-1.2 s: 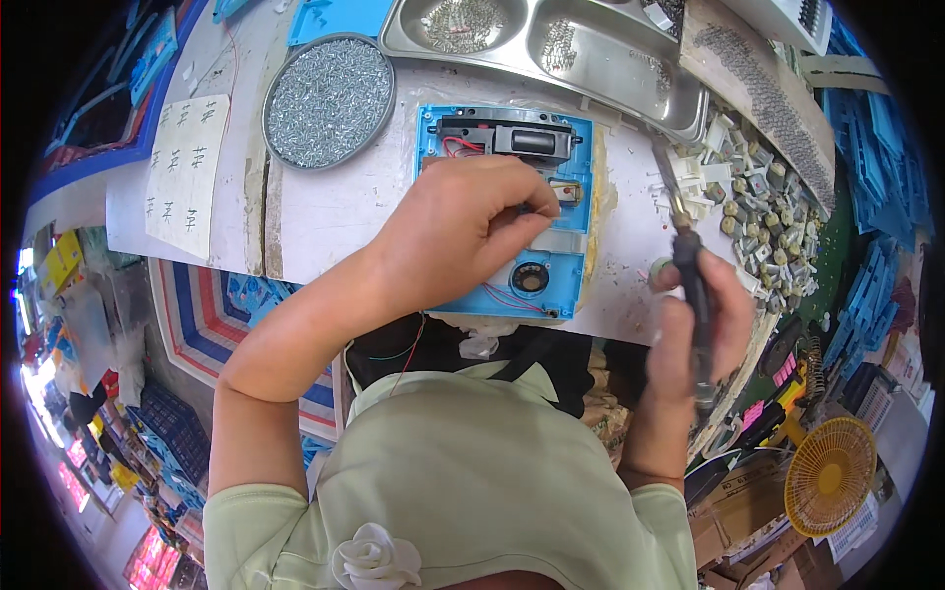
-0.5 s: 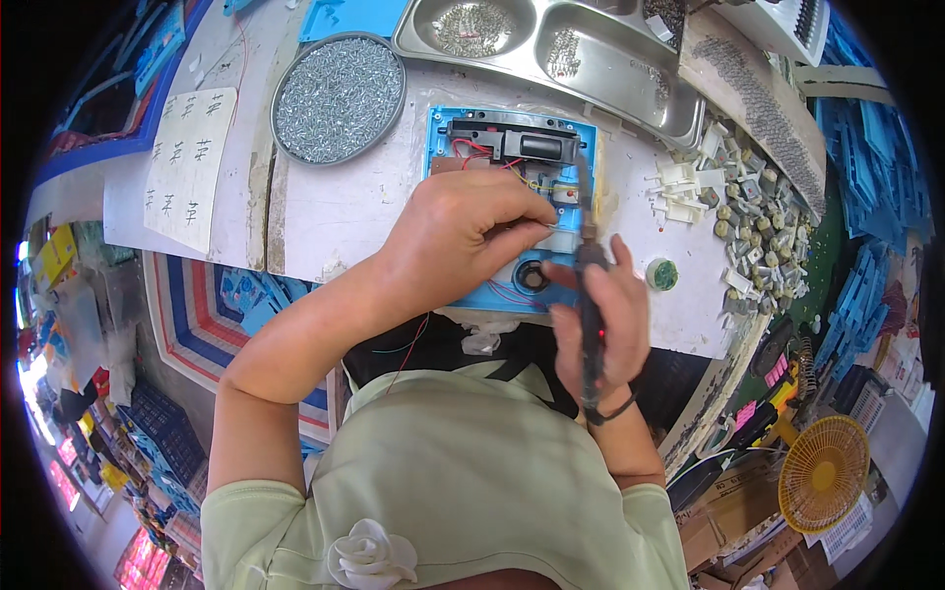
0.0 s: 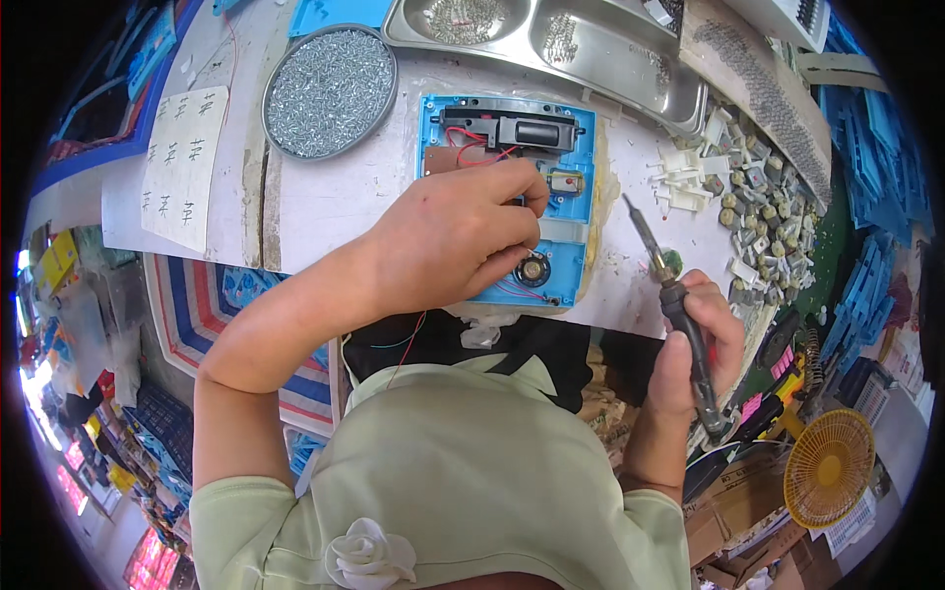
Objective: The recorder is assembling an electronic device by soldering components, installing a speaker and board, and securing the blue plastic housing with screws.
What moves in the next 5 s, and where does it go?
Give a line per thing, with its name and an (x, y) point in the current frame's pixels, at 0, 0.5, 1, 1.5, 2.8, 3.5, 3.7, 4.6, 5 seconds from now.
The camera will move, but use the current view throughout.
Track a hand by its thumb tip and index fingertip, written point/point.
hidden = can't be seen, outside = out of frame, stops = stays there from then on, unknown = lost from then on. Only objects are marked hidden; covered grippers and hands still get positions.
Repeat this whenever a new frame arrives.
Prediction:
black soldering iron: (673, 299) (601, 289) (652, 278) (666, 291) (674, 288) (693, 296) (674, 320) (627, 312) (651, 309)
left hand: (511, 249)/(522, 242) (510, 252)/(519, 243) (519, 284)/(532, 254) (534, 285)/(543, 262) (505, 279)/(528, 261) (522, 236)/(532, 226) (519, 245)/(529, 236) (512, 252)/(527, 242) (513, 252)/(527, 242)
right hand: (664, 340)/(693, 296) (549, 325)/(592, 297) (612, 319)/(660, 278) (636, 334)/(680, 284) (648, 336)/(690, 284) (684, 336)/(705, 286) (682, 349)/(689, 308) (627, 327)/(626, 299) (654, 311)/(651, 284)

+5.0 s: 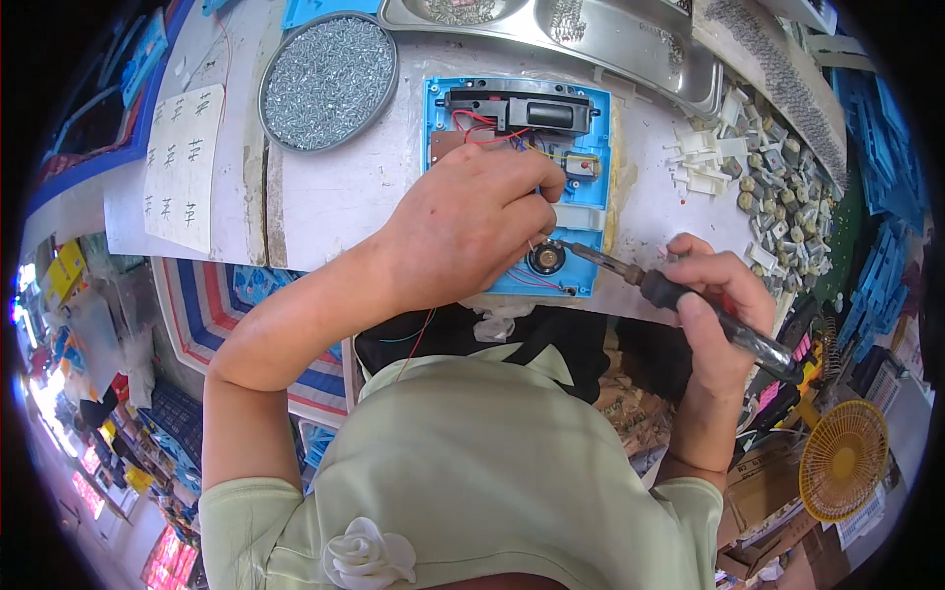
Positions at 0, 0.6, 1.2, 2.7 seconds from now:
black soldering iron: (672, 296) (698, 306) (694, 293) (737, 359)
right hand: (675, 299)/(671, 270) (710, 324)/(707, 286) (705, 316)/(704, 277) (746, 374)/(751, 340)

